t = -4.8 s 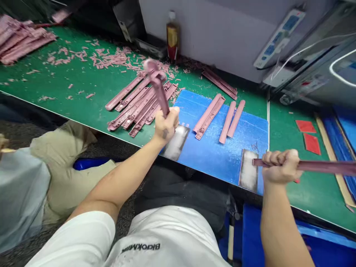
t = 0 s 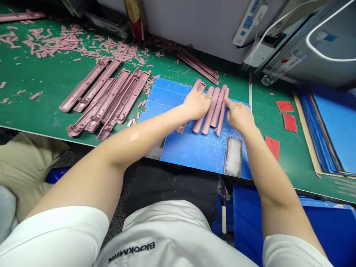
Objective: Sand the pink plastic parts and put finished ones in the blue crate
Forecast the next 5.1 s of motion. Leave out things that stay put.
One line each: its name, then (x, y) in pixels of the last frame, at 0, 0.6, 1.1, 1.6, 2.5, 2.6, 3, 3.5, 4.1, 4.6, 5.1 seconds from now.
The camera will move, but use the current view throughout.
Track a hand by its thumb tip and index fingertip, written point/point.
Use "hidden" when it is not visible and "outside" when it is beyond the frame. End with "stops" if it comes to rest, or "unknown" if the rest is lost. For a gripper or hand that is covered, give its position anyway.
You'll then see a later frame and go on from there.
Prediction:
long pink plastic part: hidden hidden hidden hidden hidden hidden (113, 88) (139, 84) (110, 83) (70, 97) (127, 86)
long pink plastic part: hidden hidden (161, 102) (187, 126) (229, 133) (247, 156) (289, 158) (286, 139) (276, 135) (266, 145) (257, 155)
left hand: (208, 103)/(211, 99) (145, 142)/(156, 137) (117, 118)/(118, 109) unknown
right hand: (228, 111)/(223, 101) (131, 94)/(148, 97) (158, 104)/(163, 104) (178, 142)/(189, 143) (209, 150)/(217, 159) (228, 146)/(233, 158) (260, 143)/(262, 157) (268, 135)/(266, 151) (270, 129)/(267, 143) unknown

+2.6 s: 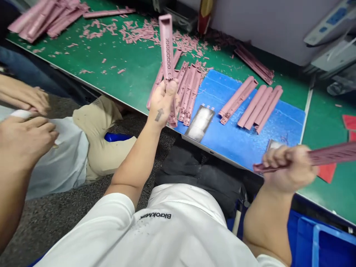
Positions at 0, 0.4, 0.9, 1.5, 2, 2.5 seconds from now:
long pink plastic part: hidden (198, 69) (212, 70) (198, 65) (204, 65) (203, 70)
long pink plastic part: (314, 157) outside outside (345, 148) (327, 157) (311, 165)
right hand: (291, 142)/(288, 158) (327, 150)/(319, 167) (335, 146)/(326, 164) (335, 141)/(329, 155) unknown

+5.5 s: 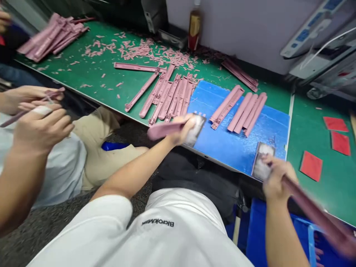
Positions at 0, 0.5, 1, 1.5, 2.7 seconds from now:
long pink plastic part: hidden (159, 153) (187, 134) (186, 96) (199, 74)
long pink plastic part: (306, 204) (306, 223) (279, 172) (347, 145) (346, 136)
right hand: (290, 164)/(277, 172) (281, 164)/(268, 169) (286, 177)/(278, 164) (314, 139)/(300, 143) (314, 126)/(295, 147)

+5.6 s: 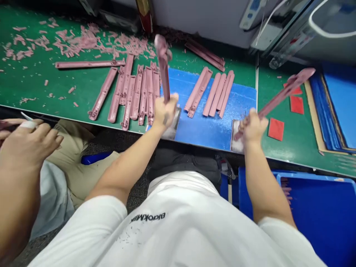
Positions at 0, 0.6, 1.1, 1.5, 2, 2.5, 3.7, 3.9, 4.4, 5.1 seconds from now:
long pink plastic part: (164, 74) (149, 95) (150, 141) (150, 120) (206, 104) (209, 93) stops
long pink plastic part: (275, 102) (288, 116) (263, 157) (273, 131) (240, 106) (232, 98) stops
long pink plastic part: hidden hidden hidden hidden hidden hidden (143, 92) (204, 98) (193, 98) (157, 100)
long pink plastic part: hidden hidden hidden hidden hidden hidden (284, 122) (234, 105) (255, 114) (295, 130)
left hand: (178, 85)/(167, 107) (172, 94)/(169, 114) (173, 112)/(171, 125) (175, 105)/(173, 115) (214, 91)/(218, 89) (161, 101)/(168, 95) (159, 108)/(160, 116) (179, 115)/(175, 122) (188, 115)/(175, 127) (175, 114)/(164, 124)
right hand: (257, 101)/(251, 121) (266, 111)/(252, 127) (255, 126)/(244, 134) (255, 118)/(243, 124) (235, 95)/(234, 94) (197, 97)/(195, 97) (249, 129)/(243, 138) (237, 123)/(232, 132) unknown

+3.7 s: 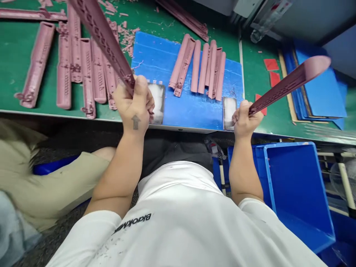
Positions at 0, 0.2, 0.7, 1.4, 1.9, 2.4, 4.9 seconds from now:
long pink plastic part: (107, 45) (199, 57) (183, 58) (129, 58) (103, 60) (110, 67) hidden
long pink plastic part: (284, 87) (230, 73) (254, 81) (294, 94) (276, 101) (278, 112) (275, 78)
left hand: (138, 71)/(140, 91) (169, 82)/(162, 99) (180, 84)/(163, 105) (162, 82)/(148, 102) (131, 73)/(127, 97) (139, 72)/(137, 96) unknown
right hand: (247, 100)/(239, 113) (235, 94)/(227, 108) unknown

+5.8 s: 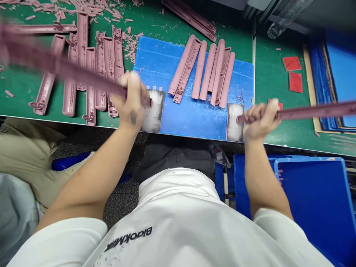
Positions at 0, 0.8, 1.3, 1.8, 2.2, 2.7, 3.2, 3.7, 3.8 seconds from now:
long pink plastic part: (72, 72) (79, 77) (69, 145) (114, 149) (167, 66) (138, 53) stops
long pink plastic part: (303, 113) (310, 94) (286, 139) (279, 148) (207, 77) hidden hidden hidden hidden
long pink plastic part: (118, 59) (118, 59) (118, 59) (118, 59) (118, 59) (128, 61) (143, 64) (166, 68) (167, 74)
long pink plastic part: (101, 73) (101, 73) (101, 73) (101, 73) (101, 73) (101, 73) (101, 73) (78, 54) (78, 52)
left hand: (135, 64)/(134, 96) (151, 70)/(149, 96) (151, 88)/(149, 110) (156, 102)/(161, 109) (176, 52)/(178, 52) (106, 35)/(120, 20) (74, 99)/(85, 91) (79, 70)/(81, 70) (75, 79)/(72, 78)
right hand: (290, 96)/(267, 116) (272, 92)/(257, 109) (262, 102)/(245, 114) (254, 111)/(241, 117) (196, 52)/(197, 52) (164, 50)/(165, 51) unknown

